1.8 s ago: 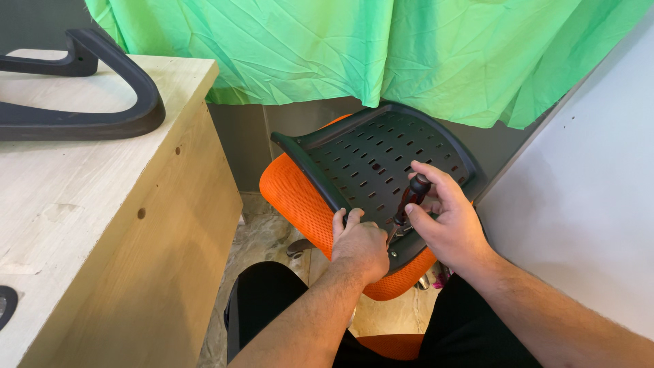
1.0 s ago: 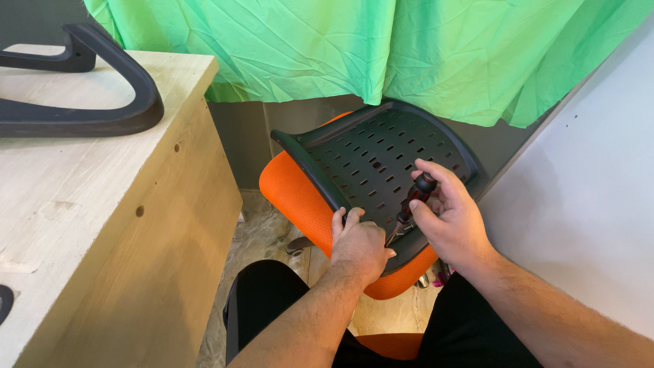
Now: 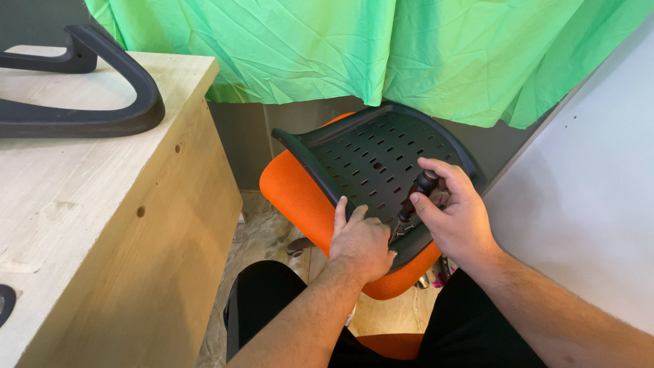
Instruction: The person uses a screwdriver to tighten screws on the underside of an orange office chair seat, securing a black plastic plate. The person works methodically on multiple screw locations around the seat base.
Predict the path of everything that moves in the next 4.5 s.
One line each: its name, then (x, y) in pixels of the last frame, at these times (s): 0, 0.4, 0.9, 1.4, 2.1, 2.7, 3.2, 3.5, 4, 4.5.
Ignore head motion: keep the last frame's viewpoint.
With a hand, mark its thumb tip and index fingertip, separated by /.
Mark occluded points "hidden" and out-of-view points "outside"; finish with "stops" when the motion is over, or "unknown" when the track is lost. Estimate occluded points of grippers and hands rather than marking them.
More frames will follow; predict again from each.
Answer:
red and black screwdriver: (412, 200) (413, 199) (412, 199) (413, 197) (411, 198) (414, 198) (413, 197) (415, 198) (415, 198) (429, 189)
left hand: (392, 254)/(380, 243) (384, 251)/(381, 249) (392, 252)/(377, 242) (381, 253)/(382, 246) (386, 253)/(378, 240) (381, 254)/(382, 245) (386, 248)/(383, 243) (391, 251)/(387, 239) (394, 255)/(381, 251) (388, 235)/(385, 234)
right hand: (415, 199)/(419, 163) (418, 196)/(420, 160) (415, 202)/(421, 161) (416, 199)/(426, 155) (420, 200)/(422, 156) (414, 202)/(422, 161) (418, 198)/(425, 156) (414, 197)/(423, 158) (417, 196)/(422, 158) (432, 192)/(445, 155)

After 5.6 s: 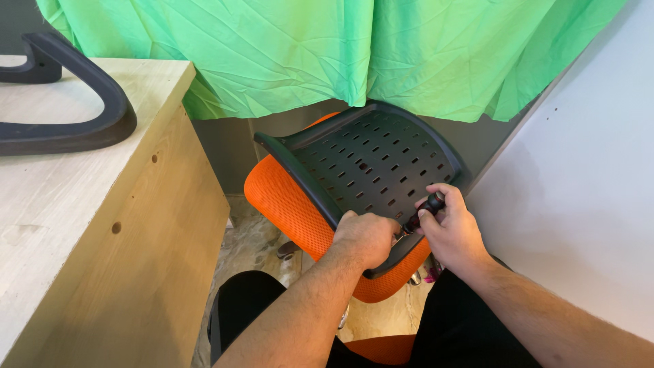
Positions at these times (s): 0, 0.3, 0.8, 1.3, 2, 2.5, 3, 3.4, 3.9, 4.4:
red and black screwdriver: (417, 218) (416, 219) (417, 219) (408, 219) (405, 216) stops
left hand: (388, 243)/(394, 243) (394, 236)/(398, 235) (395, 236)/(398, 235) (403, 234)/(399, 227) (403, 234)/(403, 221) (404, 231)/(396, 216) (402, 229)/(400, 215) (404, 230)/(397, 214) (408, 230)/(398, 215) (407, 225)/(403, 208)
right hand: (423, 212)/(431, 191) (423, 214)/(429, 192) (423, 216)/(429, 195) (411, 214)/(410, 194) (408, 215)/(402, 190) (408, 220)/(408, 186) (411, 214)/(410, 182) (407, 214)/(408, 191) (406, 216)/(406, 193) (409, 211)/(406, 188)

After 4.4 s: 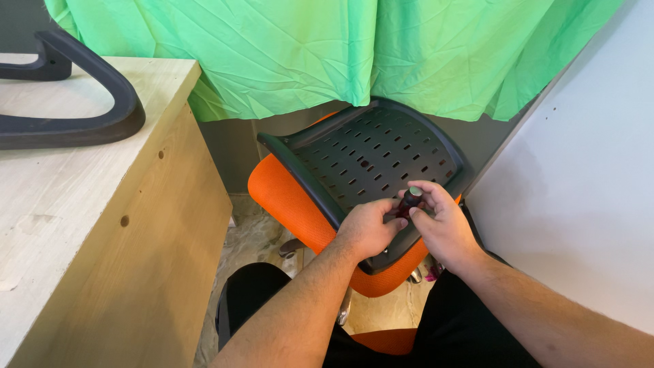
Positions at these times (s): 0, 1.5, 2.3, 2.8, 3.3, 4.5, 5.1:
right hand: (410, 208)/(407, 186) (404, 211)/(400, 182) (410, 208)/(402, 179) (410, 202)/(404, 176) (407, 205)/(405, 180) (419, 195)/(410, 179) (420, 195)/(408, 182)

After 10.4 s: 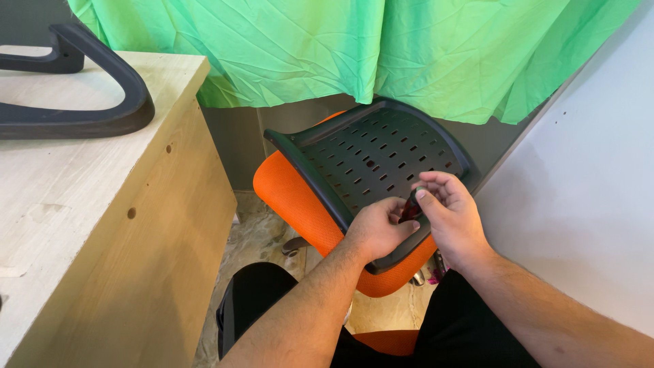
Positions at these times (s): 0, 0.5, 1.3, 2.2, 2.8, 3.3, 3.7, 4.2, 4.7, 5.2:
left hand: (415, 228)/(408, 212) (416, 228)/(405, 215) (413, 220)/(411, 207) (413, 221)/(411, 205) (411, 218)/(407, 207) (412, 215)/(411, 206) (412, 222)/(405, 210) (409, 214)/(409, 204) (413, 213)/(413, 203) (413, 219)/(409, 209)

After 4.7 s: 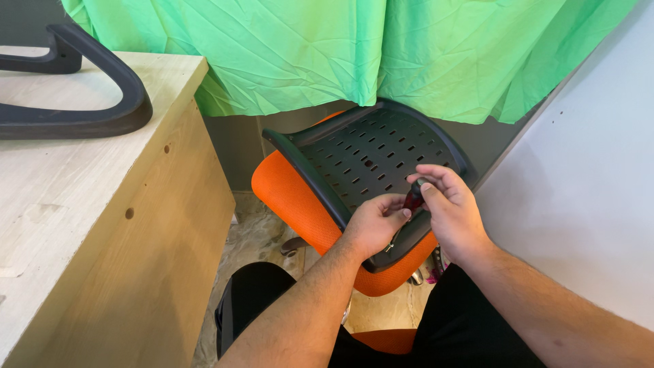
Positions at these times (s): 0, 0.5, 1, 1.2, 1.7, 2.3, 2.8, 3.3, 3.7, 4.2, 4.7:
red and black screwdriver: (411, 203) (412, 206) (410, 204) (411, 203) (411, 205) (409, 206) (408, 206) (409, 204) (409, 205) (404, 203) (376, 198)
left hand: (411, 212)/(412, 202) (412, 218)/(408, 208) (411, 215)/(410, 205) (411, 213)/(411, 204) (413, 218)/(408, 208) (407, 219)/(404, 206) (404, 218)/(403, 206) (403, 214)/(406, 203) (408, 217)/(405, 202) (405, 221)/(402, 208) (384, 211)/(376, 203)
right hand: (427, 185)/(417, 171) (420, 186)/(411, 177) (424, 182)/(411, 173) (426, 183)/(415, 173) (420, 184)/(410, 174) (421, 186)/(407, 176) (425, 183)/(409, 173) (423, 188)/(409, 175) (418, 191)/(408, 175) (420, 195)/(409, 170) (390, 238)/(397, 238)

